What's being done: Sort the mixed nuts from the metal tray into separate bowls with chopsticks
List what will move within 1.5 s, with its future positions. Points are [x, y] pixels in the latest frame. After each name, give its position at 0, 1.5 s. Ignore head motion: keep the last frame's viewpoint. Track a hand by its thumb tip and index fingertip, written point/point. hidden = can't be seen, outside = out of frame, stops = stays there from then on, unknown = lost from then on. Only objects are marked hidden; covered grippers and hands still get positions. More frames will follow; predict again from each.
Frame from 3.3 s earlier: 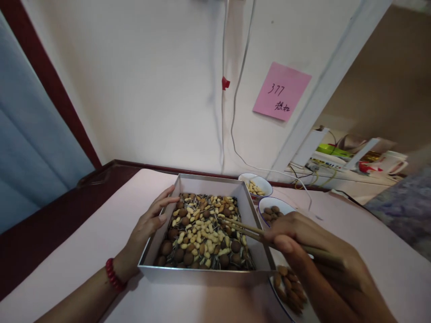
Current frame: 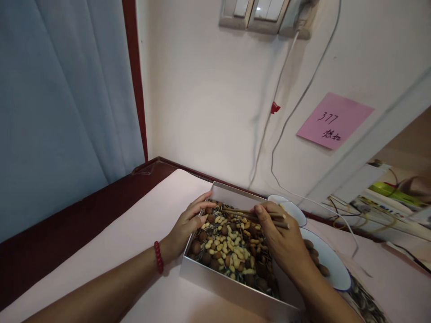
pair of wooden chopsticks: [252, 216] [405, 306]
right hand: [255, 206]/[256, 219] [393, 289]/[362, 281]

